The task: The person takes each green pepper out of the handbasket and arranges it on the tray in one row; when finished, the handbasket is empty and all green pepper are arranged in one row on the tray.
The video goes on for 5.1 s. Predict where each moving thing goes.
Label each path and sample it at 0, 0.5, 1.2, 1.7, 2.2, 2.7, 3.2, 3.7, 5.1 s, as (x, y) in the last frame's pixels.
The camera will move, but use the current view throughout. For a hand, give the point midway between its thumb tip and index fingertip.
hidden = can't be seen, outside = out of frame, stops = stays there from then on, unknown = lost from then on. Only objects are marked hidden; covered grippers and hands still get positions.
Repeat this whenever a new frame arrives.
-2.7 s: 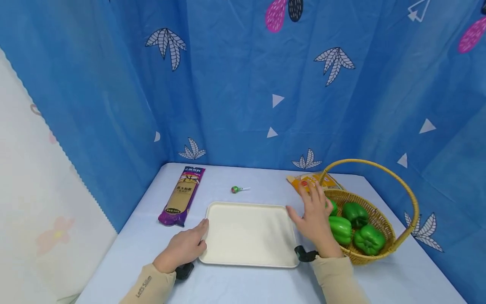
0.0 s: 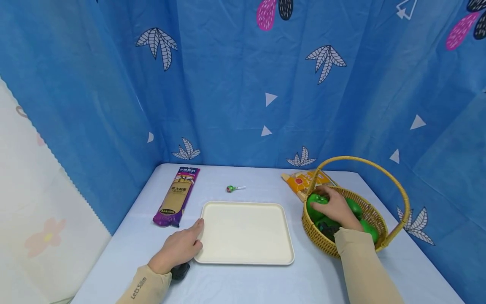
green bell pepper: (317, 206) (317, 207) (324, 198) (304, 196) (233, 205) (214, 205) stops
right hand: (314, 197) (315, 204) (323, 193) (302, 191) (230, 203) (209, 203) (208, 204) (207, 203) (323, 190)

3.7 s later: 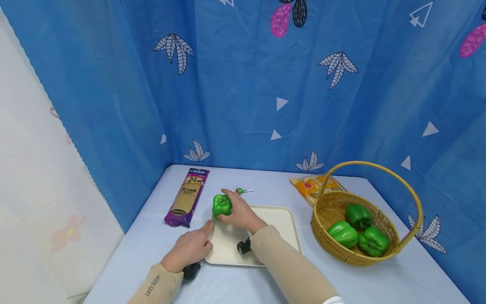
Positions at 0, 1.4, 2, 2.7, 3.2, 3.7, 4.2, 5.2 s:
green bell pepper: (343, 234) (343, 234) (343, 234) (339, 228) (336, 225) (333, 220) stops
right hand: (218, 204) (333, 194) (336, 214) (338, 215) (330, 216) stops

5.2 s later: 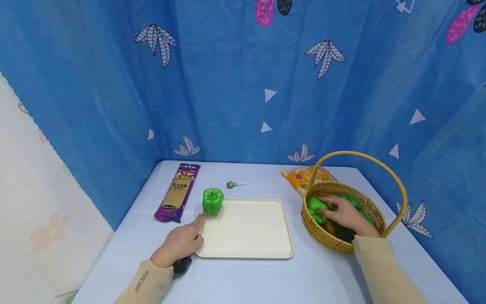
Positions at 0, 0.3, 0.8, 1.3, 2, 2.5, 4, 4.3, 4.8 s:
green bell pepper: (318, 209) (318, 207) (318, 206) (318, 206) (319, 203) (317, 193) (234, 202) stops
right hand: (320, 206) (323, 201) (326, 199) (320, 204) (322, 201) (320, 192) (233, 201) stops

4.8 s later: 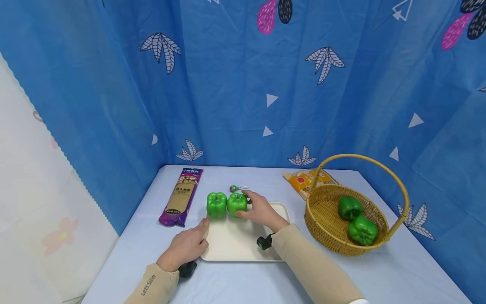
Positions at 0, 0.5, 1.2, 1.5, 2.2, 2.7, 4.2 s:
dark green bell pepper: (350, 208) (350, 208) (348, 203) (343, 204) (330, 206) stops
right hand: (238, 204) (282, 192) (342, 200) (341, 201) (327, 205) (327, 199) (326, 205)

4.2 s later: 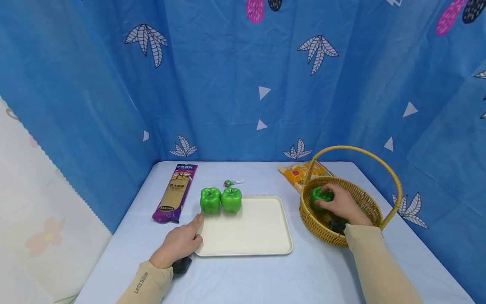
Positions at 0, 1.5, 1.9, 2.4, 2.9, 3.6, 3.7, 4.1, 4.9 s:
dark green bell pepper: (321, 198) (254, 200) stops
green bell pepper: (354, 221) (354, 221) (354, 221) (354, 221) (354, 221) (354, 221) (354, 221) (348, 220) (336, 208)
right hand: (320, 199) (250, 198) (247, 201) (246, 202) (247, 201) (337, 182) (340, 190) (341, 208) (339, 192)

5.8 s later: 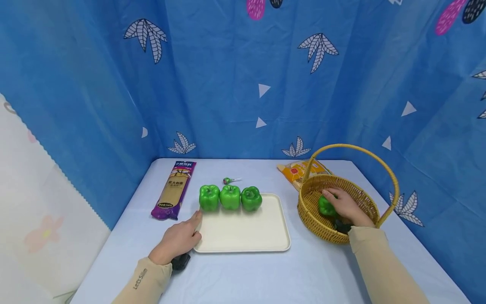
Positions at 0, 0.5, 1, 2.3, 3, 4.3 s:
green bell pepper: (328, 205) (327, 201) (329, 200) (323, 196) (320, 195) (285, 192)
right hand: (324, 192) (324, 191) (335, 186) (325, 192) (324, 194) (290, 192)

